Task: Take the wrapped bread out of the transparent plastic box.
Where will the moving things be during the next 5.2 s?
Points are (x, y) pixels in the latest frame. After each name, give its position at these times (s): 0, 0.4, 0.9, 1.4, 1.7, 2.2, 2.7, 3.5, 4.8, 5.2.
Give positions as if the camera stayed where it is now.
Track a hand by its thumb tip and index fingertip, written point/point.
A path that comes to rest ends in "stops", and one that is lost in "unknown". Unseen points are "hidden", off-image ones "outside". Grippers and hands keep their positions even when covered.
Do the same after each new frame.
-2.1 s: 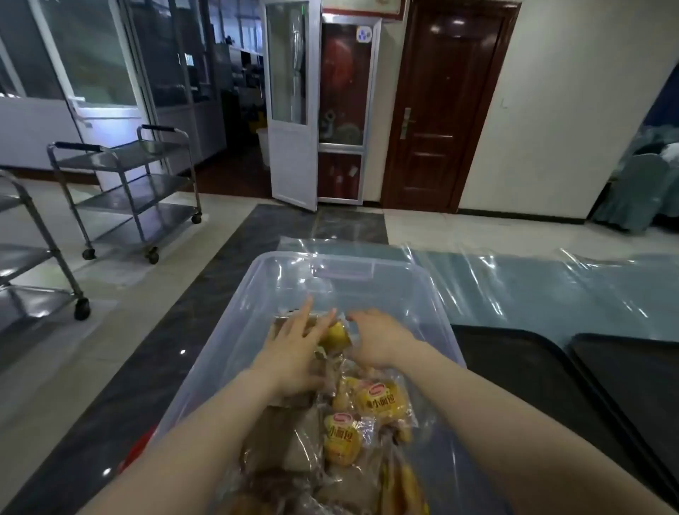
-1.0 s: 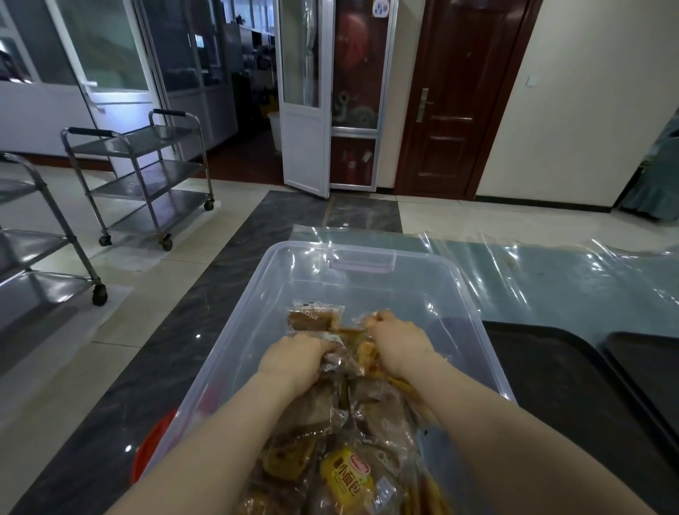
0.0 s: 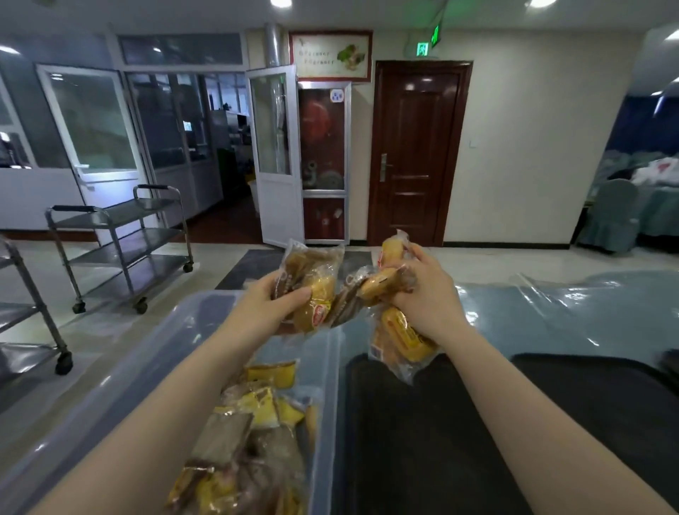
wrapped brown bread slice: (304, 268) (479, 353) (475, 423) (528, 439) (589, 451) outside (655, 479) outside outside outside
wrapped brown bread slice: (348, 297) (469, 380) (478, 473) stops
wrapped small golden bun: (316, 303) (445, 387) (447, 474) outside outside outside outside outside outside outside
bunch of wrapped golden buns: (397, 313) (567, 397) (592, 450) (645, 475) outside outside outside outside stops
left hand: (313, 289)/(308, 275) (471, 368)/(468, 361) (469, 435)/(457, 421) (508, 436)/(499, 428) (553, 430)/(543, 436) (637, 452)/(632, 455) (613, 465)/(598, 463) outside outside/(474, 504) outside/(380, 506)
right hand: (382, 284)/(375, 266) (536, 375)/(524, 357) (563, 427)/(552, 413) (622, 444)/(616, 422) outside/(672, 427) outside outside/(662, 437) outside/(502, 495) (592, 513)/(573, 479) outside/(428, 480)

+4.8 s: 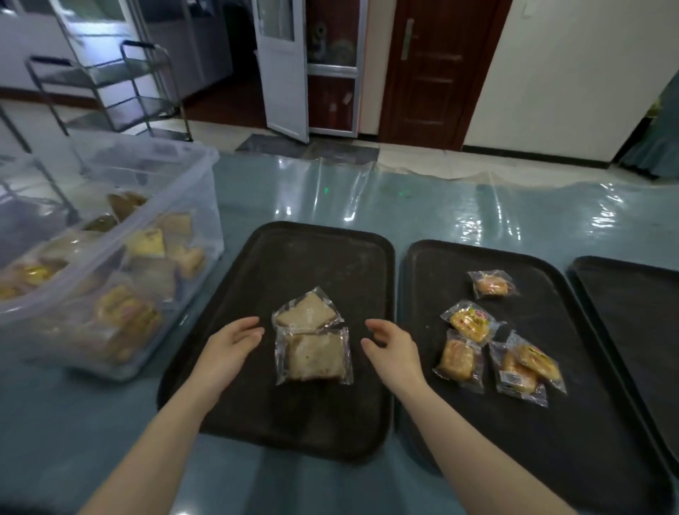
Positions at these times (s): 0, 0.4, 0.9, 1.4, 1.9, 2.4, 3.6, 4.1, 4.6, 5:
stack of wrapped brown bread slices: hidden hidden (117, 209) (117, 209) (131, 213) (132, 205) (132, 199) stops
pair of wrapped yellow cake slices: hidden hidden hidden hidden hidden hidden hidden hidden (148, 226) (127, 234)
wrapped brown bread slice: hidden (103, 245) (103, 245) (103, 245) (103, 245) (103, 245) (103, 245) (120, 247) (103, 253) (85, 263)
left hand: (260, 333)/(261, 316) (48, 290)/(53, 257) outside outside (60, 208)/(91, 173) (58, 186)/(59, 177) (70, 186)/(80, 158) (67, 182)/(76, 156) (69, 186)/(77, 159) (71, 186)/(79, 163)
right hand: (362, 338)/(366, 317) (169, 302)/(167, 272) (24, 227)/(23, 201) (67, 236)/(100, 228) (90, 216)/(108, 196) (111, 169)/(130, 179) (129, 205)/(157, 192) (130, 262)/(157, 244) (120, 264)/(126, 240) (111, 255)/(113, 253)

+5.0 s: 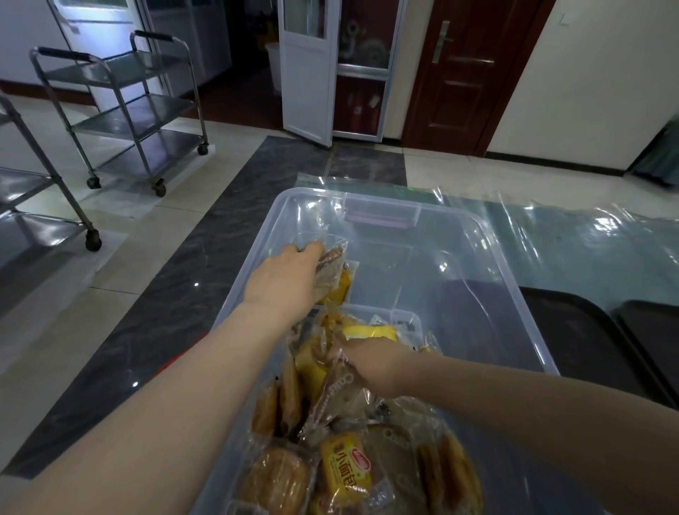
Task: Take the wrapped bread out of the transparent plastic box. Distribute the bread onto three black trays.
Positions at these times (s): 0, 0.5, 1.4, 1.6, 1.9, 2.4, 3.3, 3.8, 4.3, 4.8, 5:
stack of wrapped brown bread slices: (329, 269) (330, 266) (561, 284) outside outside outside outside outside outside outside outside
pair of wrapped yellow cake slices: (361, 334) (329, 319) (510, 243) (609, 256) outside outside outside outside outside stops
wrapped brown bread slice: (342, 393) (352, 348) (585, 258) outside outside outside outside outside outside outside (627, 432)
left hand: (315, 283)/(321, 248) (312, 278)/(324, 242) (503, 288)/(505, 199) outside outside outside outside outside outside outside/(638, 415) (645, 435)/(575, 411)
right hand: (353, 371)/(343, 362) (373, 334)/(350, 314) (619, 301)/(622, 248) outside outside outside outside outside outside outside outside

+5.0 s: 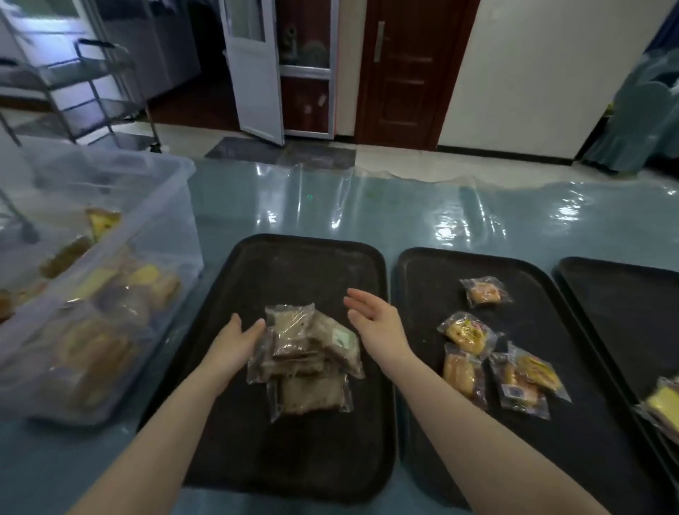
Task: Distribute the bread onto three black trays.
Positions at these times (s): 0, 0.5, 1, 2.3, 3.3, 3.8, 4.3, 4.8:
stack of wrapped brown bread slices: (289, 340) (272, 345) stops
bunch of wrapped brown bread slices: hidden hidden hidden hidden (95, 299) (82, 285) (57, 207) (64, 167)
wrapped brown bread packets: hidden hidden hidden hidden (181, 290) (181, 272) (157, 210) (182, 176)
wrapped bun with yellow label: hidden hidden hidden hidden (112, 260) (106, 246) (70, 177) (61, 133)
left hand: (263, 316)/(239, 309) (106, 235)/(112, 209) outside outside/(23, 273) (37, 269)/(61, 251) (39, 252)/(52, 232) (4, 188)/outside (3, 164)/outside
right hand: (350, 312)/(348, 289) (197, 231)/(180, 214) (32, 223)/(14, 209) (98, 314)/(130, 275) (127, 243)/(138, 237) (127, 230)/(120, 228) (103, 188)/(85, 171) (91, 154)/(72, 123)

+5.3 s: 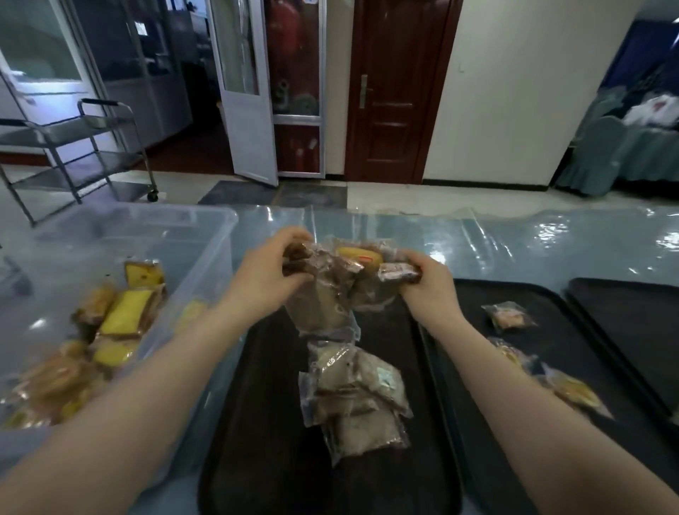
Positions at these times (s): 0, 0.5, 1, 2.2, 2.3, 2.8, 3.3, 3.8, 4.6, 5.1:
bunch of wrapped brown bread slices: (318, 292) (321, 345) (328, 378) stops
wrapped brown bread packets: (380, 281) (412, 316) (386, 341) (363, 325) stops
wrapped bun with yellow label: (359, 256) (406, 284) (364, 320) (479, 349) (536, 354) (663, 391) (596, 379) (596, 379) hidden hidden
left hand: (311, 275)/(315, 242) (313, 329)/(316, 300) (360, 318)/(360, 298) (476, 336)/(468, 326) (516, 339)/(505, 324) (613, 363)/(611, 350) (578, 366)/(577, 352) (372, 409)/(380, 387) (6, 316)/(15, 291) (51, 254)/(64, 245)
right hand: (395, 282)/(386, 260) (432, 312)/(439, 291) (398, 341)/(392, 314) (505, 341)/(505, 343) (565, 351)/(573, 360) outside (624, 406)/(608, 409) (423, 385)/(406, 383) (112, 285)/(100, 281) (132, 272)/(133, 277)

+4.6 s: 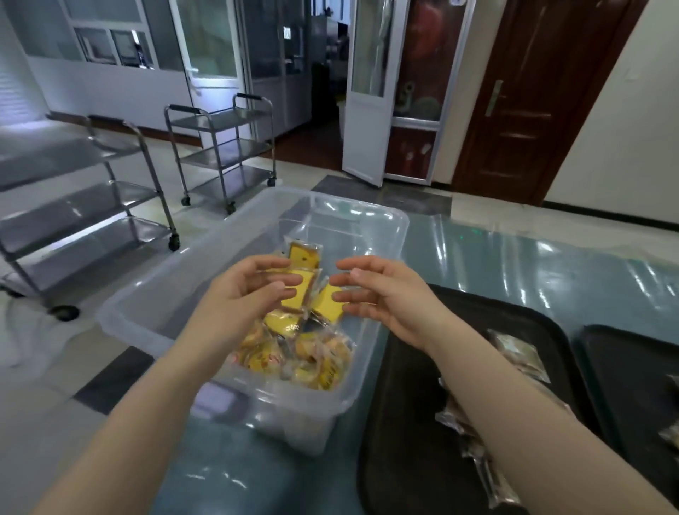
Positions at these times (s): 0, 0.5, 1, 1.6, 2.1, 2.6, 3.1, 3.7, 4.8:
bunch of wrapped yellow cake slices: (296, 287) (296, 287) (296, 287) (292, 282) (288, 245) (282, 260) (288, 255) (298, 242) (293, 228)
wrapped yellow cake slice: (330, 303) (330, 303) (330, 303) (327, 295) (333, 267) (312, 246) (319, 264) (314, 228) (303, 219)
left hand: (282, 283)/(290, 263) (276, 231)/(287, 225) (295, 282)/(318, 259) (289, 311)/(303, 294) (283, 241)/(288, 227) (275, 251)/(288, 249) (278, 255)/(290, 241) (296, 251)/(305, 201) (285, 226)/(285, 210)
right hand: (350, 272)/(338, 266) (316, 256)/(317, 261) (337, 288)/(344, 294) (328, 293)/(348, 297) (340, 269)/(346, 259) (316, 243)/(319, 240) (320, 258)/(317, 254) (313, 232)/(309, 218) (321, 287)/(322, 298)

